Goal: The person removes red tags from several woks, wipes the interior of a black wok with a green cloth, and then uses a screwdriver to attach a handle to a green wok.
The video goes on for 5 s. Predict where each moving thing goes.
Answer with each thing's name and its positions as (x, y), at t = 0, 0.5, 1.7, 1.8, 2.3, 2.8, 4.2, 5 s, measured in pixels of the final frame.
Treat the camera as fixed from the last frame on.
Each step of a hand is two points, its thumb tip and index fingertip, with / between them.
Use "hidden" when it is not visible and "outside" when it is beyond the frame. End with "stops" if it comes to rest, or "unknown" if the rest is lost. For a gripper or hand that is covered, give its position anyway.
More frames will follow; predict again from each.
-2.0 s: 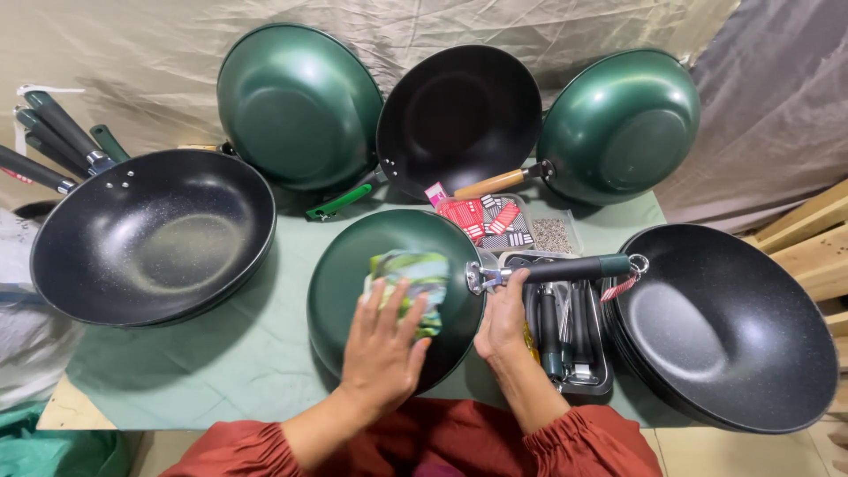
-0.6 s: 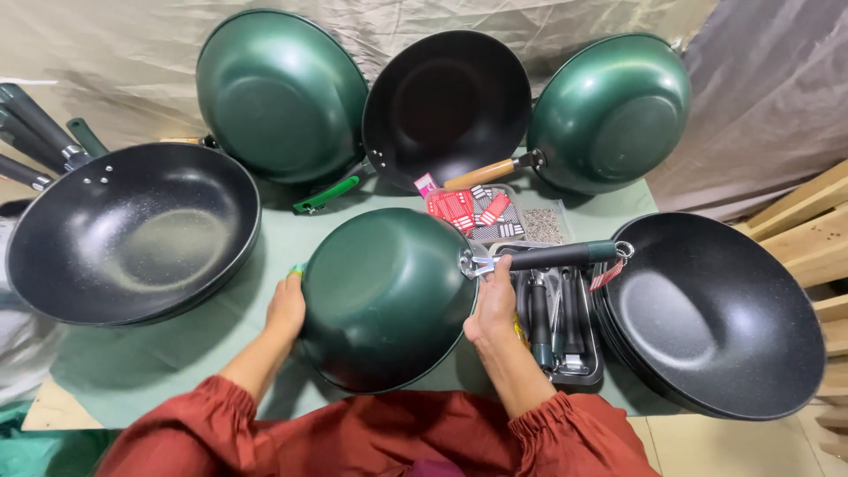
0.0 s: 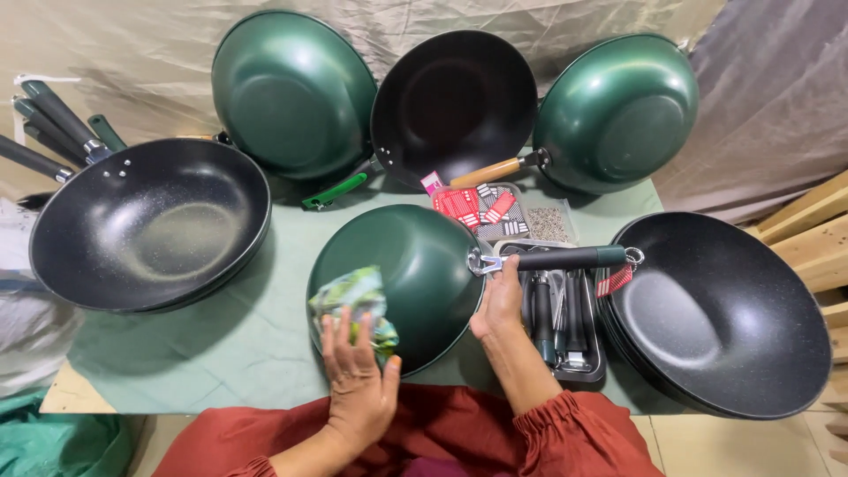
green patterned cloth: (355, 307) (449, 240) (444, 263) (442, 295) (331, 354) (310, 301) (463, 233) (523, 243)
left hand: (396, 361)/(366, 317) (460, 286)/(462, 250) (443, 313)/(450, 281) (437, 347)/(456, 318) (354, 367)/(315, 354) (311, 274)/(311, 281) (487, 270)/(484, 261) (537, 270)/(535, 237)
right hand: (516, 258)/(496, 258) (516, 266)/(490, 262) (511, 255)/(476, 256) (510, 257)/(493, 268) (517, 255)/(485, 249) (518, 258)/(493, 256) (526, 252)/(478, 246) (596, 242)/(551, 231)

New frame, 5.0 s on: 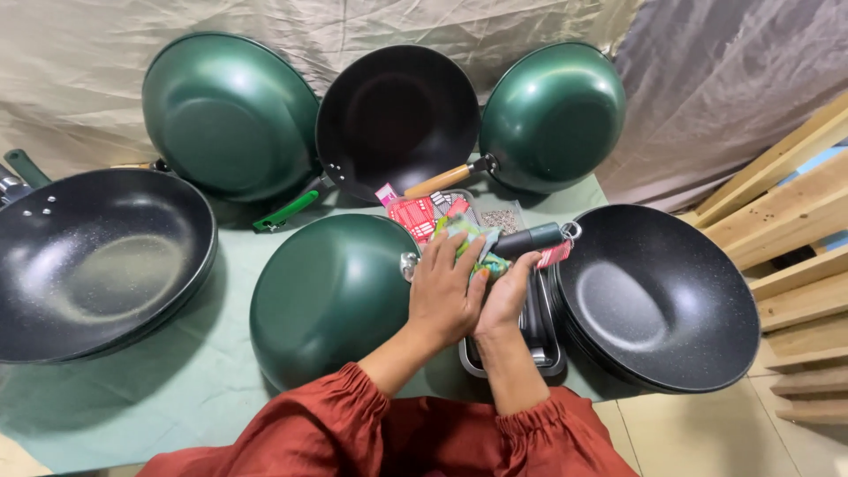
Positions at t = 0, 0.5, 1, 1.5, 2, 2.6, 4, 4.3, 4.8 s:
green wok with speckled black interior and tagged dark handle: (339, 303) (340, 294) (337, 300) (321, 307) (323, 305) (325, 307) (326, 319) (326, 320) (341, 340)
green patterned cloth: (470, 246) (563, 216) (526, 229) (515, 231) (570, 236) (501, 235) (433, 251) (381, 224) (259, 269)
left hand: (485, 271)/(481, 240) (552, 243)/(570, 200) (524, 253)/(536, 221) (514, 257)/(521, 222) (571, 221)/(559, 226) (499, 254)/(501, 228) (421, 271)/(425, 261) (368, 230)/(363, 221) (259, 267)/(246, 269)
right hand: (538, 239)/(499, 232) (556, 235)/(497, 210) (544, 243)/(535, 236) (542, 248)/(475, 227) (540, 239)/(476, 222) (539, 249)/(475, 229) (479, 245)/(473, 241) (480, 248)/(474, 242) (493, 240)/(491, 240)

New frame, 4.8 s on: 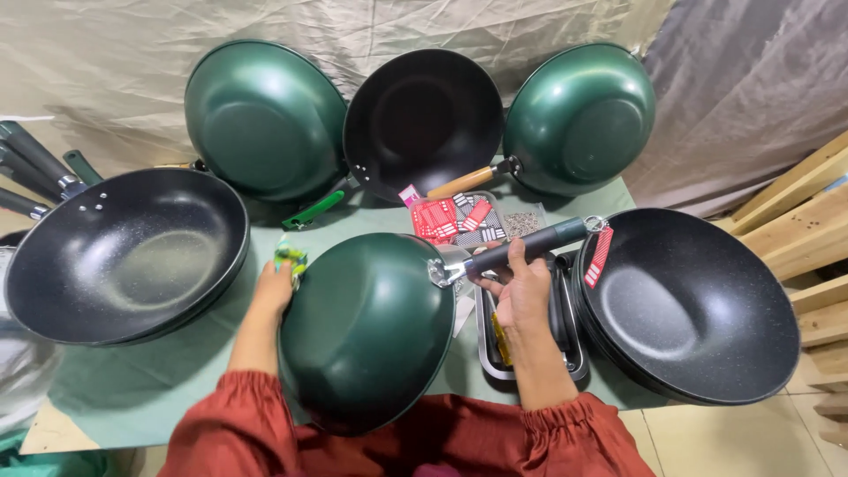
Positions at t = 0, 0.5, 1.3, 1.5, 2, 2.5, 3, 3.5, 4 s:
green wok with speckled black interior and tagged dark handle: (367, 331) (392, 334) (403, 366) (388, 383) (363, 343) (363, 317) (358, 327) (251, 305) (119, 244)
green patterned cloth: (290, 261) (289, 314) (337, 305) (337, 335) hidden hidden hidden hidden (320, 346)
left hand: (290, 259)/(278, 260) (296, 312)/(291, 318) (345, 304)/(349, 301) (304, 296)/(323, 296) (296, 387)/(285, 348) (274, 390)/(289, 383) (268, 401)/(278, 428) (164, 387)/(153, 437) (14, 329)/(42, 358)
right hand: (519, 240)/(516, 240) (548, 231)/(548, 236) (564, 228)/(581, 227) (519, 215)/(548, 212) (406, 179)/(460, 184) (465, 277)/(473, 274) (478, 314)/(474, 315) (377, 252)/(381, 258) (245, 189)/(249, 192)

